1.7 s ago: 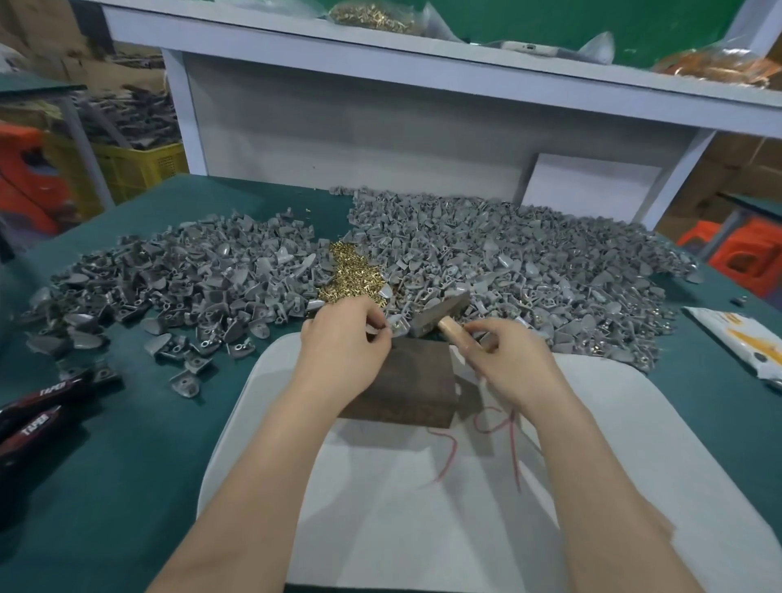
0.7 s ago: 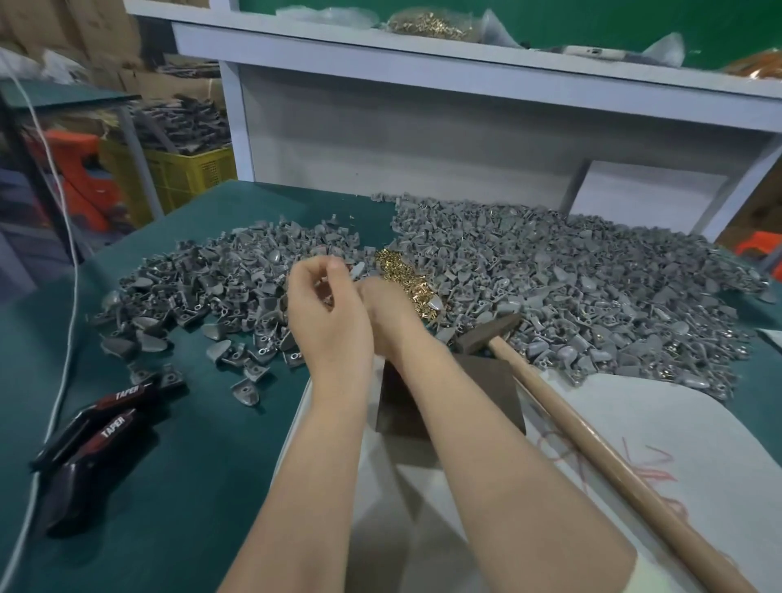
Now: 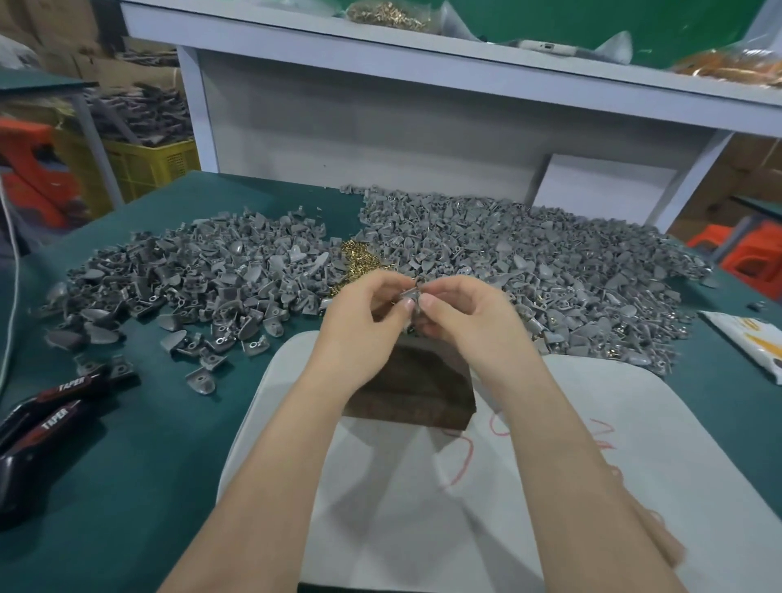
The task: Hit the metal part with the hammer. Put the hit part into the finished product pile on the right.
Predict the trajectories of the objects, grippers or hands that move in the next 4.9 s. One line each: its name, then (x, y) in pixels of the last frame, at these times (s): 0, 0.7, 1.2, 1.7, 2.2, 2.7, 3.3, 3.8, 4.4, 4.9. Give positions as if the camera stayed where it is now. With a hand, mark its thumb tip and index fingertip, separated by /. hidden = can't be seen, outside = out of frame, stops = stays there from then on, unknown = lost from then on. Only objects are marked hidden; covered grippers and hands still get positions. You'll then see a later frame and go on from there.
hammer with wooden handle: (648, 526) (648, 526) (648, 526) (648, 526) (648, 526) (648, 526) (648, 526) (648, 526) (503, 377) (516, 336)
small gray metal part: (412, 297) (319, 257) (356, 257) (441, 356) (438, 356) (438, 356) (437, 354) (433, 355) (437, 352) (416, 342)
left hand: (411, 301)/(418, 281) (320, 264)/(315, 256) (348, 261)/(353, 255) (436, 347)/(437, 347) (435, 327)/(444, 323) (435, 315)/(441, 312) (433, 357)/(432, 357) (435, 355)/(429, 352) (431, 351)/(425, 354) (408, 341)/(404, 344)
right hand: (420, 300)/(416, 294) (373, 297)/(367, 295) (376, 288)/(378, 292) (455, 331)/(446, 323) (438, 321)/(442, 307) (443, 310)/(438, 309) (441, 343)/(437, 346) (440, 336)/(434, 336) (480, 329)/(489, 341) (500, 335)/(491, 282)

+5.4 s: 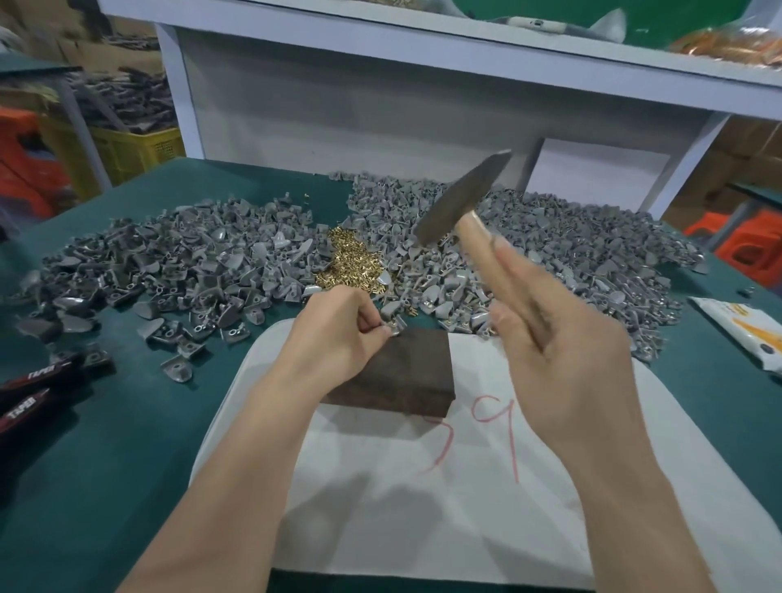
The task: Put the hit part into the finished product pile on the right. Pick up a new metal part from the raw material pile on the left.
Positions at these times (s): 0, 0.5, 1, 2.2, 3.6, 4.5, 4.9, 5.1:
hammer with wooden handle: (519, 300) (492, 350) (445, 326) (566, 448) stops
small gray metal part: hidden hidden hidden hidden (314, 242) (405, 330) stops
left hand: (392, 328)/(381, 333) (386, 326)/(378, 331) (386, 318)/(387, 322) (285, 237)/(287, 211) (307, 245)/(306, 241) (400, 321)/(397, 324) stops
right hand: (483, 312)/(475, 239) (459, 351)/(428, 296) (450, 329)/(452, 335) (311, 274)/(314, 276) (351, 301)/(353, 295) (434, 305)/(421, 296) (395, 320)/(394, 319) (397, 324)/(393, 324)

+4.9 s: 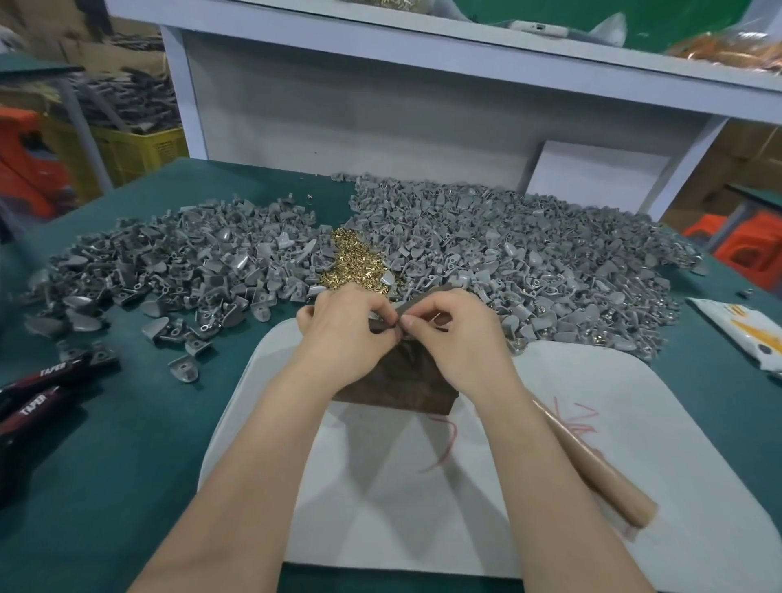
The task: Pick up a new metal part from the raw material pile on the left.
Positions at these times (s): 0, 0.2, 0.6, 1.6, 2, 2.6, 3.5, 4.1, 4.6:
hammer with wooden handle: (565, 440) (565, 440) (565, 440) (565, 440) (565, 440) (565, 440) (455, 328) (495, 344) (507, 305)
left hand: (406, 320)/(401, 323) (406, 322)/(401, 326) (405, 321)/(402, 325) (407, 322)/(401, 326) (406, 322)/(401, 325) (407, 322)/(402, 325) (396, 321)/(392, 328) (389, 315)/(381, 328) (389, 317)/(381, 333)
right hand: (400, 319)/(400, 318) (403, 323)/(398, 323) (410, 325)/(408, 324) (407, 320)/(402, 325) (409, 321)/(402, 316) (410, 321)/(409, 326) (462, 344)/(473, 355) (468, 350)/(442, 297) (486, 319)/(469, 255)

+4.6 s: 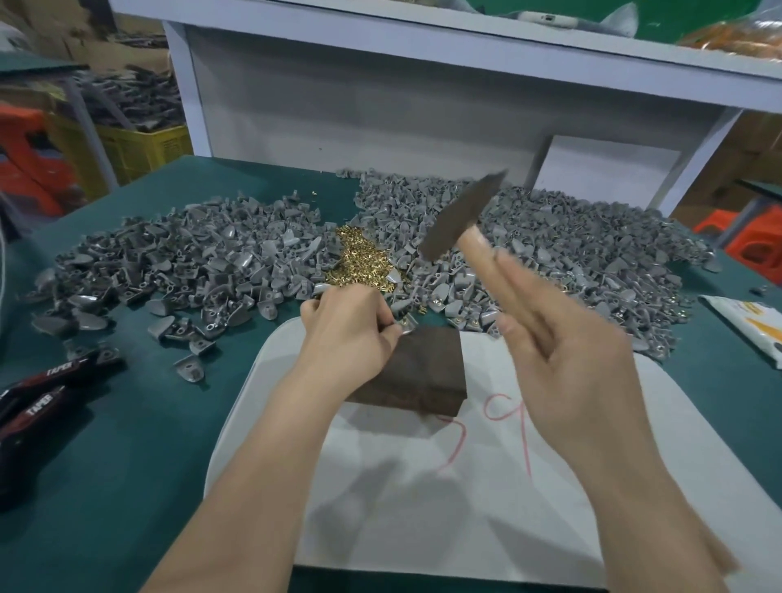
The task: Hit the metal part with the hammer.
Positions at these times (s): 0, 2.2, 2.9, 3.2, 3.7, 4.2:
hammer with wooden handle: (519, 306) (534, 408) stops
small gray metal part: hidden hidden (309, 247) (355, 245) (315, 232) (420, 296)
left hand: (395, 317)/(388, 333) (311, 236)/(314, 213) (287, 246)/(284, 220) (341, 246)/(345, 235) (310, 241)/(310, 236) (412, 293)/(416, 291)
right hand: (495, 319)/(479, 254) (318, 285)/(311, 293) (313, 260)/(310, 260) (368, 238)/(357, 229) (349, 293)/(350, 294) (440, 252)/(430, 255)

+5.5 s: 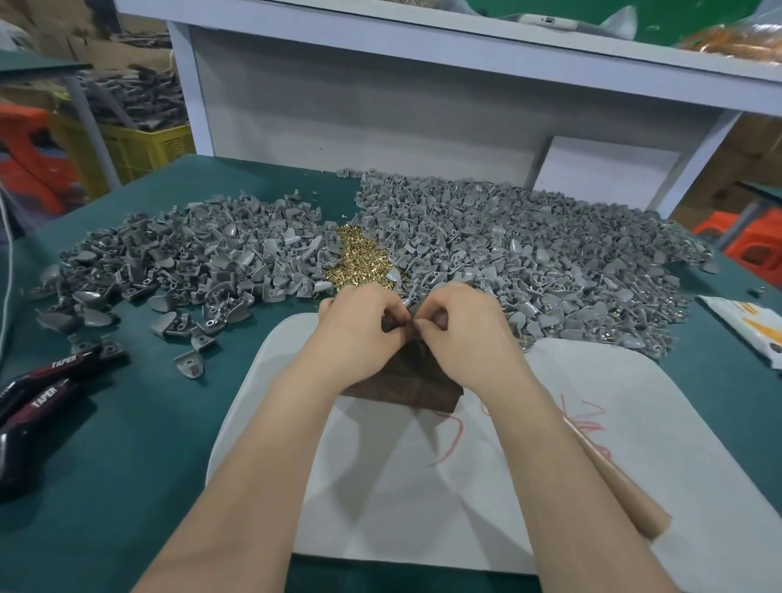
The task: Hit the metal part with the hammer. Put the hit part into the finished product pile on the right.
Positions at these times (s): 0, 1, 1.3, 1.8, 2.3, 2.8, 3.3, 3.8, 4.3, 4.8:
hammer with wooden handle: (589, 452) (493, 302) (488, 329) (497, 302) (473, 298) (476, 304) (477, 308) (448, 316) (426, 288) (469, 288)
small gray metal part: (412, 330) (401, 320) (399, 323) (400, 318) (400, 317) (380, 305) (377, 309) (375, 312) (377, 310) (380, 307)
left hand: (418, 323)/(417, 329) (392, 310)/(384, 323) (394, 310)/(387, 321) (391, 313)/(386, 329) (392, 310)/(389, 320) (368, 296)/(376, 288) (357, 300)/(365, 290) (355, 300)/(365, 294) (359, 302)/(365, 298) (369, 294)/(372, 290)
right hand: (417, 315)/(415, 318) (474, 292)/(468, 239) (453, 320)/(425, 277) (467, 297)/(443, 243) (471, 298)/(463, 254) (463, 305)/(453, 271) (449, 303)/(436, 260) (426, 315)/(406, 270) (427, 314)/(391, 262) (458, 296)/(452, 259)

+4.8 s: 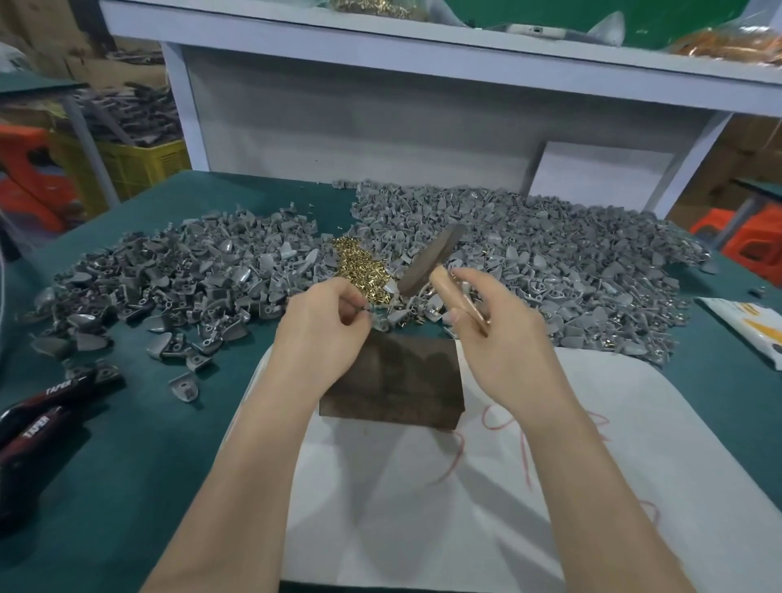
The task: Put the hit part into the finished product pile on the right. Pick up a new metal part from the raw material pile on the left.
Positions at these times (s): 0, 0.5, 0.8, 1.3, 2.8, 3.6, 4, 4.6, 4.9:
hammer with wooden handle: (464, 308) (442, 335) (649, 529) stops
small gray metal part: (378, 322) (394, 314) (399, 302) hidden hidden hidden hidden hidden hidden
small gray metal part: hidden hidden hidden hidden (308, 257) (407, 308) (414, 330) (410, 344) (410, 344)
left hand: (366, 309)/(369, 305) (388, 313)/(389, 305) (397, 301)/(396, 287) (238, 256)/(230, 235) (305, 271)/(320, 268) (404, 304)/(421, 291) (406, 327)/(415, 327) (413, 310)/(423, 303) (413, 298)/(421, 294)
right hand: (456, 308)/(448, 271) (456, 336)/(446, 335) (402, 294)/(394, 289) (321, 293)/(310, 283) (335, 270)/(315, 285) (411, 306)/(407, 321) (439, 306)/(422, 310) (420, 308)/(421, 290) (421, 297)/(414, 297)

